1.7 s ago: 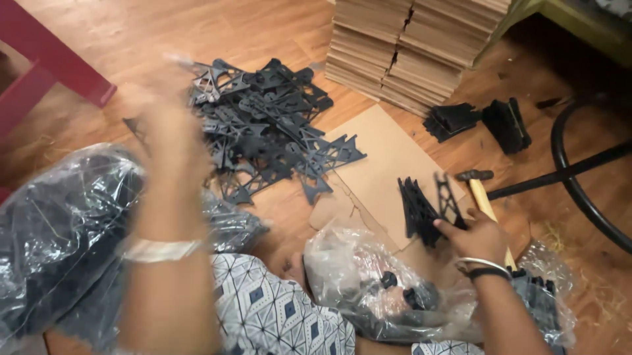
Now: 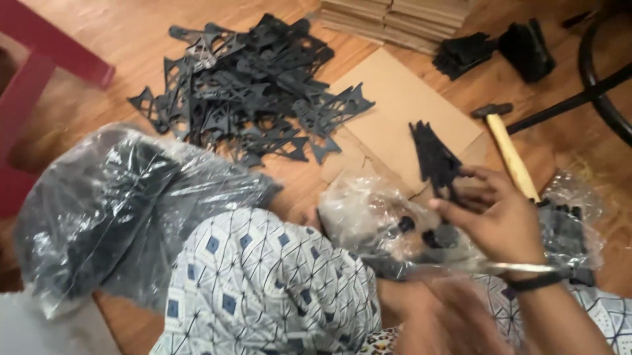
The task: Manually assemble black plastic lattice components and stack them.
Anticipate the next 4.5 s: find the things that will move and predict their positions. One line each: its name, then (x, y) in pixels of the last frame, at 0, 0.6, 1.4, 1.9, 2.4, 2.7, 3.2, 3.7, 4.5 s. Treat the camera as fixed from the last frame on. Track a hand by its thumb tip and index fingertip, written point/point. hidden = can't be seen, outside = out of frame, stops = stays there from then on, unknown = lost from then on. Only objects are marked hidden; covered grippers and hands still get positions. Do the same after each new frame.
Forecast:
black plastic lattice piece: (456, 195) (407, 144) (401, 185) (410, 178) (376, 216) (379, 209) (395, 185) (376, 165) hidden
black plastic lattice piece: hidden hidden hidden hidden hidden hidden (447, 141) (435, 140) (366, 144)
small black plastic connector: hidden (412, 220) (451, 143) (421, 163) (402, 194) (406, 190) (395, 157) (383, 121) hidden
right hand: (437, 202)/(463, 170) (413, 220)/(403, 211) (451, 147)/(453, 133) (430, 168)/(416, 148) (409, 195)/(397, 185) (408, 188)/(403, 184) (414, 178)/(409, 183) (425, 166)/(441, 159) (398, 220)/(381, 202)

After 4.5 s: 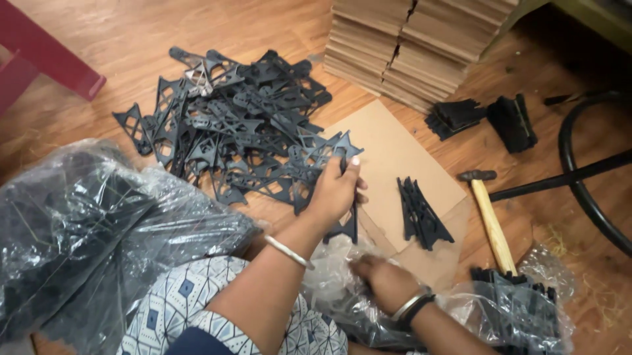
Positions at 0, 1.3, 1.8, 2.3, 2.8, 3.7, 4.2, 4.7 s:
black plastic lattice piece: (346, 207) (373, 246) (384, 229) (373, 249) (381, 251) (378, 250) (390, 223) (384, 248)
small black plastic connector: hidden (407, 215) (396, 228) (402, 216) (416, 207) (407, 209) (401, 213) (401, 205)
left hand: (358, 160)/(358, 166) (400, 229)/(401, 227) (391, 222)/(387, 221) (389, 224)/(384, 204) (403, 223)/(403, 224) (406, 216)/(398, 215) (400, 218)/(390, 219) (397, 210)/(392, 210)
right hand: (371, 286)/(355, 265) (414, 218)/(405, 208) (403, 221)/(404, 216) (415, 214)/(409, 211) (436, 204)/(431, 197) (413, 211)/(409, 201) (408, 213)/(406, 207) (408, 215)/(404, 214)

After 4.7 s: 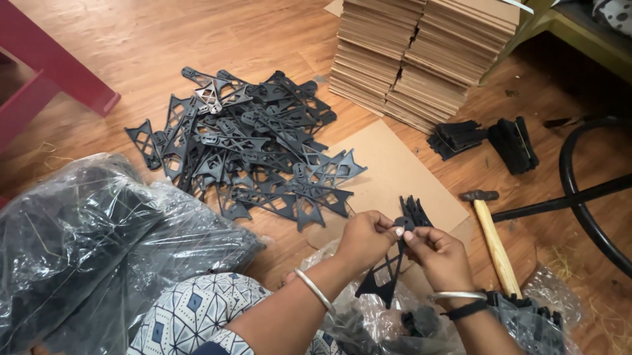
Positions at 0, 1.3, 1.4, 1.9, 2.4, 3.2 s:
black plastic lattice piece: (386, 268) (324, 178) stops
black plastic lattice piece: hidden (359, 228) (359, 228) (362, 231) (370, 249) (375, 260)
small black plastic connector: (404, 225) (302, 174) stops
small black plastic connector: hidden hidden hidden (400, 275) (433, 222) (406, 222)
left hand: (400, 230)/(395, 230) (357, 180)/(353, 182) (358, 179)/(358, 183) (367, 195)/(379, 200) (387, 217)/(390, 217) (400, 234)/(404, 237)
right hand: (411, 236)/(407, 234) (363, 317)/(348, 297) (364, 322)/(349, 310) (403, 287)/(393, 270) (437, 229)/(431, 225) (420, 224)/(414, 209)

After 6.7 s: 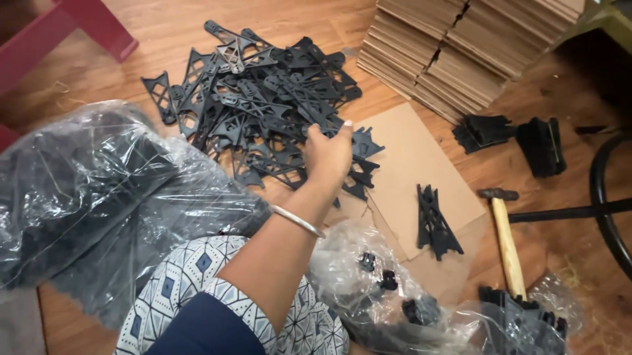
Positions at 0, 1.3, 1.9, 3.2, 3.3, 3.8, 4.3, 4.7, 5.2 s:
black plastic lattice piece: (434, 222) (390, 222) (402, 258) (407, 255) (405, 254) (401, 254) (351, 149) stops
black plastic lattice piece: hidden (437, 218) (437, 218) (437, 218) (437, 218) (437, 218) (432, 223) (394, 211) (375, 213)
small black plastic connector: hidden (386, 274) (429, 217) (424, 211) (427, 210) (427, 218) (315, 134) stops
left hand: (348, 125)/(316, 128) (396, 165)/(404, 185) (415, 188)/(423, 240) (419, 214)/(415, 219) (420, 212)/(417, 216) (425, 225)/(419, 223) (337, 125)/(300, 126) (400, 189)/(396, 190) (388, 173)/(391, 181)
right hand: (524, 218)/(561, 174) (388, 281)/(384, 272) (445, 223)/(444, 210) (433, 221)/(430, 211) (434, 224)/(427, 222) (427, 228)/(422, 234) (419, 252)/(449, 242) (391, 253)/(400, 225) (383, 291)/(379, 281)

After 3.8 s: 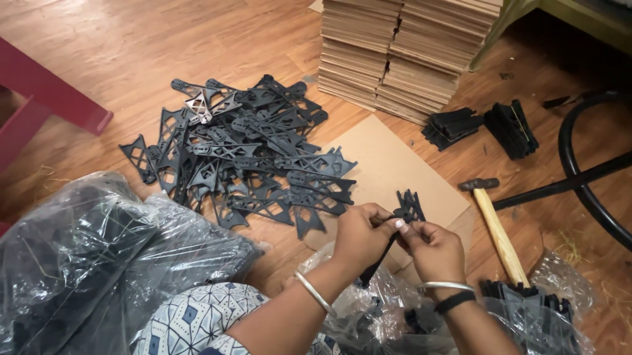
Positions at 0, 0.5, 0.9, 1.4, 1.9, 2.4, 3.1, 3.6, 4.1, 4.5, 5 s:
black plastic lattice piece: (379, 254) (317, 164) (319, 163) (319, 163) (319, 163) (319, 163) (319, 163) (319, 163) (319, 163) hidden hidden
black plastic lattice piece: (411, 213) (412, 218) (368, 215) (353, 220) (363, 246) (367, 256) (373, 259) (371, 267) (384, 270) (309, 160) hidden
black plastic lattice piece: hidden hidden (415, 209) (415, 209) (415, 209) (415, 209) (415, 209) (415, 209) (415, 209) (410, 215) (349, 185)
small black plastic connector: (400, 215) (282, 156) (286, 159) (286, 159) (286, 159) (286, 159) (286, 159) (286, 159) (286, 159) hidden hidden
small black plastic connector: hidden hidden hidden (362, 272) (416, 204) (400, 213) (402, 219) (395, 226) (399, 220) (262, 134) hidden
left hand: (397, 222)/(392, 222) (298, 145)/(266, 152) (371, 192)/(369, 193) (357, 180)/(363, 186) (388, 223)/(384, 214) (398, 229)/(394, 223) (398, 214)/(398, 225) (396, 228)/(384, 228) (393, 221)/(388, 220) (273, 132)/(255, 145) (348, 166)/(354, 167)
right hand: (402, 225)/(399, 231) (405, 249)/(433, 233) (367, 255)/(374, 227) (377, 293)/(372, 284) (421, 209)/(420, 196) (406, 215)/(403, 208) (410, 218)/(403, 213) (405, 226)/(401, 224) (399, 226)/(398, 234) (398, 243)/(425, 219) (376, 288)/(382, 278)

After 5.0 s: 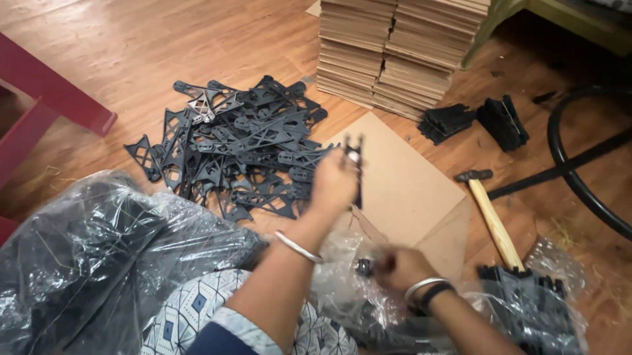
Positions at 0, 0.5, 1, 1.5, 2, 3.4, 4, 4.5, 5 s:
black plastic lattice piece: (354, 176) (358, 216) (365, 227) (376, 240) (380, 249) (394, 225) (389, 250) (325, 169) (325, 169)
small black plastic connector: hidden hidden hidden (434, 224) (411, 216) (404, 202) (405, 209) (293, 166) (293, 166)
clear plastic bag of small connectors: (370, 296) (370, 296) (370, 296) (370, 296) (370, 296) (370, 296) (370, 296) (381, 308) (392, 302)
left hand: (352, 159)/(357, 160) (357, 182)/(364, 169) (376, 185)/(385, 187) (391, 209)/(397, 194) (401, 230)/(409, 221) (397, 207)/(396, 208) (408, 216)/(398, 217) (350, 235)/(310, 205) (338, 252)/(328, 229)
right hand: (380, 277)/(386, 268) (365, 299)/(358, 295) (369, 309)/(359, 300) (437, 237)/(429, 217) (423, 216)/(419, 204) (408, 213)/(404, 211) (409, 222)/(403, 220) (392, 292)/(390, 283) (423, 336)/(419, 262)

